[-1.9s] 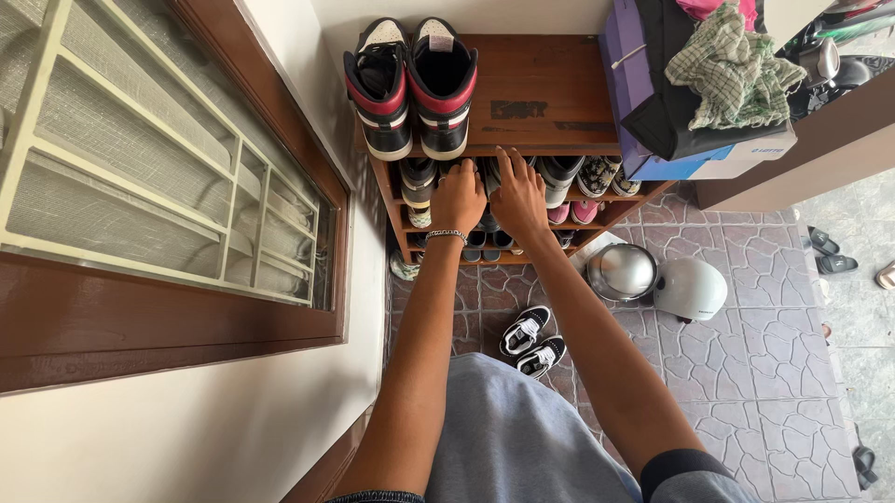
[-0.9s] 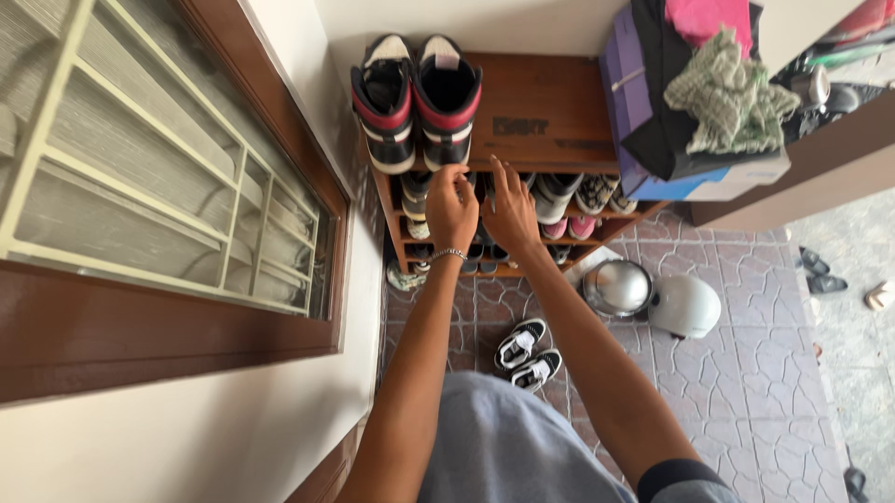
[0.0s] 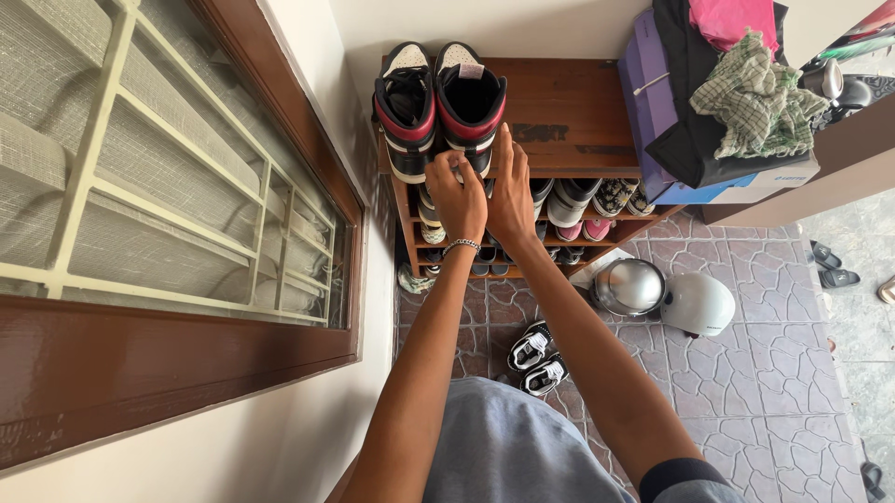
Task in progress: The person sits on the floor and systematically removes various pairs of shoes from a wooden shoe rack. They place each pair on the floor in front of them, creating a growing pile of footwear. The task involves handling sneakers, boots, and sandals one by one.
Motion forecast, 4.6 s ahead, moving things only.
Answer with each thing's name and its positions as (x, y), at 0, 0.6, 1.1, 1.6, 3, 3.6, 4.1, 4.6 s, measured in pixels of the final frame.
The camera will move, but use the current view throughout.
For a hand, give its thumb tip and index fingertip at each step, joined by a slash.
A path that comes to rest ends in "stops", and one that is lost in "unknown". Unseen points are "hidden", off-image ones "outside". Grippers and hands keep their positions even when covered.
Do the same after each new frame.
red, black and white high-top sneaker: (468, 103) (470, 88) (477, 82) (523, 154) (602, 429) (559, 411) (546, 400) (536, 406)
left hand: (462, 157)/(462, 157) (472, 119)/(446, 121) (478, 119)/(457, 127) (514, 206)/(495, 184) (589, 458)/(589, 439) (546, 425)/(551, 416) (532, 414)/(537, 403) (535, 411)/(527, 397)
right hand: (475, 184)/(512, 127) (468, 140)/(477, 113) (474, 157)/(486, 126) (506, 228)/(515, 200) (583, 462)/(594, 466) (543, 424)/(552, 430) (529, 413)/(540, 419) (540, 417)/(558, 419)

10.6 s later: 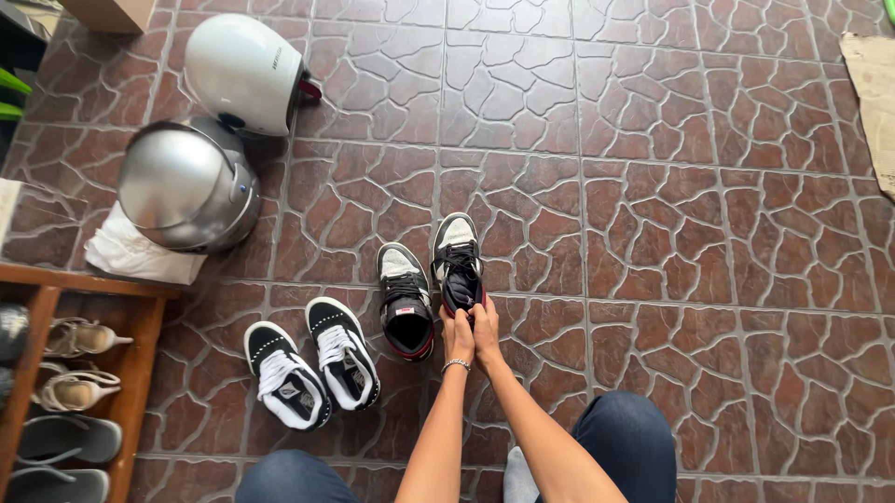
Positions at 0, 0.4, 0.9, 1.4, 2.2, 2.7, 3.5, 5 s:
red, black and white high-top sneaker: (457, 265) (457, 270) (464, 285) stops
left hand: (460, 310)/(446, 302) (460, 314)/(442, 305) (453, 299)/(472, 293) (386, 314)/(407, 298) unknown
right hand: (476, 304)/(471, 293) (473, 309)/(474, 296) (460, 291)/(495, 263) (389, 315)/(417, 268) unknown

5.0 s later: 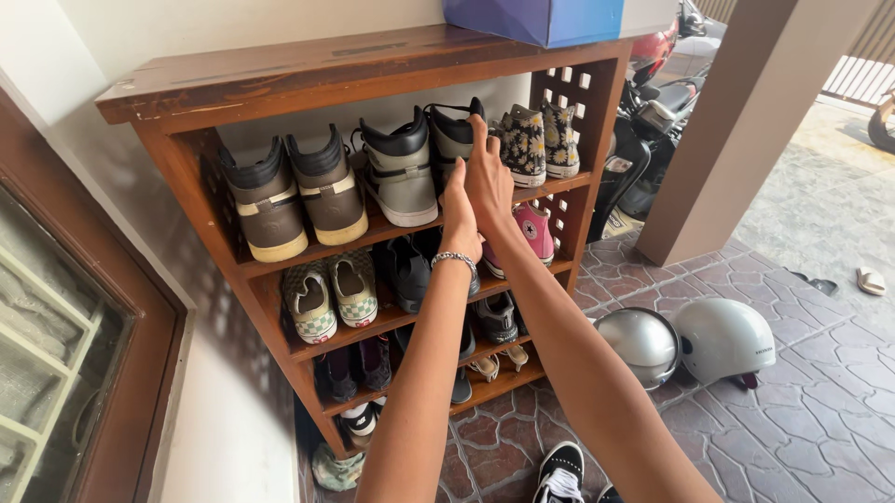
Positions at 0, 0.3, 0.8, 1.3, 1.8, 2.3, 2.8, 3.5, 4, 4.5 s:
grey and black high-top sneaker: (453, 144) (468, 147) (516, 211) (578, 282) (652, 421) (583, 478) (520, 477) (501, 460) (506, 465) (507, 473)
left hand: (458, 159)/(461, 172) (459, 154)/(452, 183) (491, 189)/(487, 197) (518, 263)/(516, 243) (535, 395)/(520, 348) outside/(534, 499) outside outside/(485, 497) outside/(480, 502) (458, 369)/(457, 370)
right hand: (470, 166)/(479, 114) (478, 173)/(492, 124) (531, 220)/(560, 190) (551, 248)/(555, 224) (560, 379)/(561, 347) outside/(568, 474) outside outside/(520, 500) (518, 502)/(542, 502) (494, 370)/(518, 372)

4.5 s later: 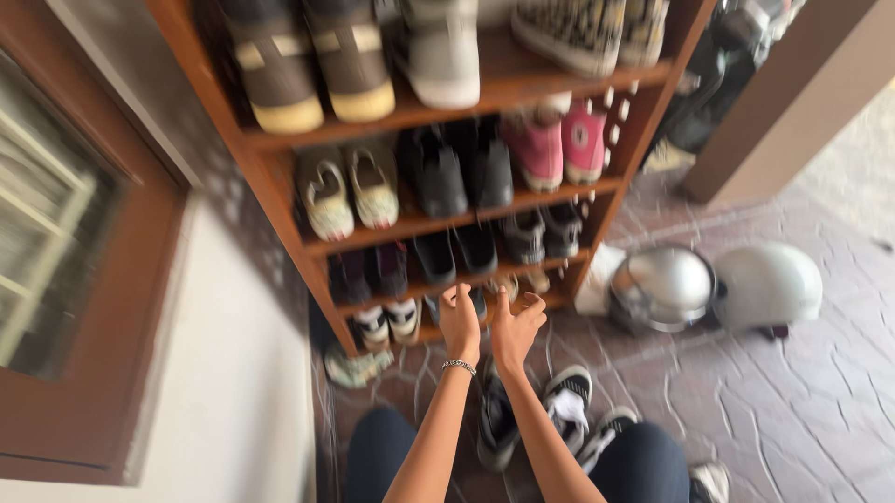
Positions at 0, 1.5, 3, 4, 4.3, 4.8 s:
grey and black high-top sneaker: (442, 50) (419, 23) (491, 346) (437, 384) (439, 385) (440, 408)
left hand: (464, 286)/(464, 288) outside/(409, 42) (503, 428)/(469, 383) (440, 426)/(427, 415) (447, 431)/(428, 420) (429, 407)/(407, 413)
right hand: (502, 291)/(528, 295) outside/(443, 11) (514, 419)/(526, 370) (455, 433)/(466, 410) (458, 437)/(471, 413) (447, 404)/(476, 387)

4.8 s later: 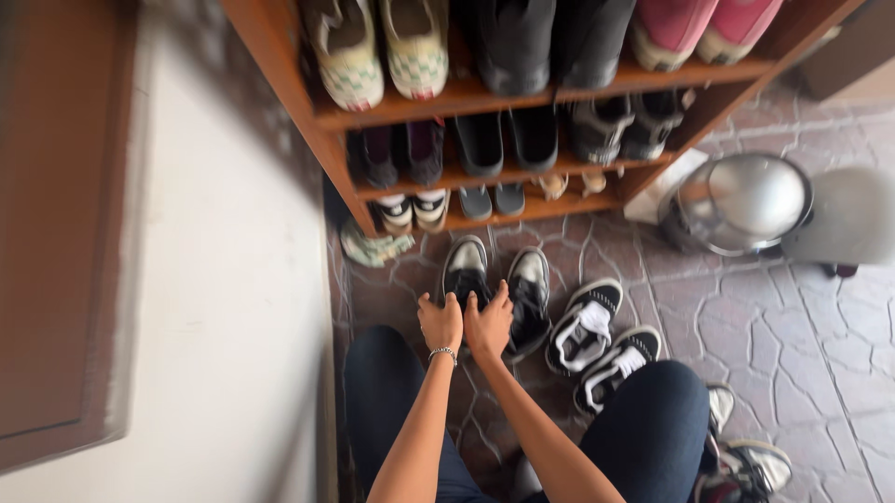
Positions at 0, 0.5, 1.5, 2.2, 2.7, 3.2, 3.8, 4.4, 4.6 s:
brown and cream high-top sneaker: outside outside outside outside outside (733, 51) (628, 268) (531, 313) (532, 319)
left hand: (451, 294)/(425, 293) (427, 103)/(406, 115) outside outside outside (833, 191)/(696, 99) (622, 329)/(597, 295) (535, 333)/(517, 320) (553, 327)/(506, 317)
right hand: (470, 295)/(504, 283) (483, 147)/(533, 130) outside outside outside (837, 160)/(890, 48) (634, 325)/(665, 295) (543, 330)/(548, 316) (557, 324)/(570, 320)

